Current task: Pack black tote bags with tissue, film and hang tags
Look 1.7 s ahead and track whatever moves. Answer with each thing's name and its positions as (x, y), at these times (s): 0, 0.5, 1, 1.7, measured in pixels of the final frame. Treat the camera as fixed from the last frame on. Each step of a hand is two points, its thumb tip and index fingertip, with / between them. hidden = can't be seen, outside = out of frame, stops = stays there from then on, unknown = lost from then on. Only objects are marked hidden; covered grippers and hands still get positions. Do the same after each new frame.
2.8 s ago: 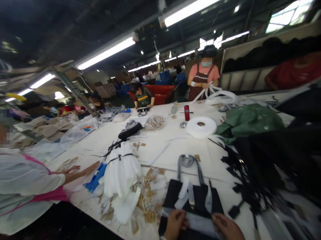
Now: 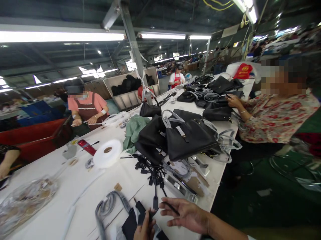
black leather hang tag with strap: (163, 207) (163, 214) hidden hidden
left hand: (158, 227)/(152, 207) (157, 221)/(159, 216) outside outside
right hand: (179, 221)/(164, 202) (176, 191)/(174, 193) (167, 201)/(169, 204) (153, 205)/(151, 199)

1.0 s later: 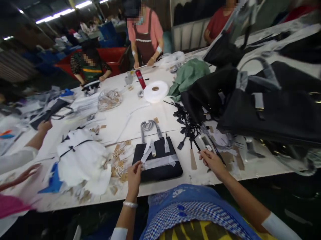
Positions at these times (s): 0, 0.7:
right hand: (200, 152)/(199, 154) (182, 146)/(181, 142)

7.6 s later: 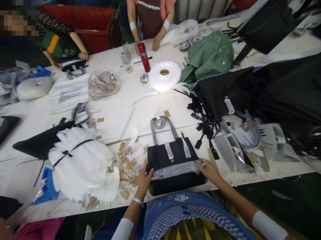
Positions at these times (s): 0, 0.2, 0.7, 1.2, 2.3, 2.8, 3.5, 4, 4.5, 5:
black tote bag with film band: (175, 166) (174, 165) (173, 165) (173, 165) (163, 160) (163, 160) (163, 160) (169, 166) stops
white foam tissue sheet: hidden hidden hidden hidden hidden hidden (192, 191) (232, 147) (199, 136) (190, 141)
left hand: (152, 168)/(148, 163) (148, 160)/(146, 155) (154, 147)/(154, 143) (163, 171)/(164, 168) (149, 190)/(150, 179) unknown
right hand: (196, 163)/(197, 159) (195, 160)/(196, 150) (188, 156)/(188, 147) (195, 167)/(191, 163) unknown

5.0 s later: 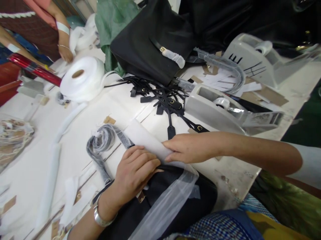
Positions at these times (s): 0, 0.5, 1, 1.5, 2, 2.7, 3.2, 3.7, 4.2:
black tote bag with film band: (160, 203) (165, 197) (162, 197) (157, 202) (158, 202) (161, 189) (158, 195) (156, 197) (153, 201)
white foam tissue sheet: (148, 141) (153, 145) (156, 145) (163, 149) (166, 156) (143, 142) (156, 149) (178, 168) (184, 170)
left hand: (158, 167)/(160, 164) (161, 171)/(160, 164) (159, 165)/(159, 158) (173, 173)/(169, 165) (168, 177)/(166, 169) (152, 163)/(146, 157) (154, 159)/(152, 152) (168, 173)/(165, 158) (188, 193)/(176, 173)
right hand: (167, 162)/(169, 158) (164, 151)/(172, 150) (184, 155)/(181, 157) (208, 183)/(210, 192) (220, 182)/(224, 189) (148, 150)/(153, 154) (158, 155)/(155, 155) (202, 184)/(200, 185) (204, 177)/(195, 175)

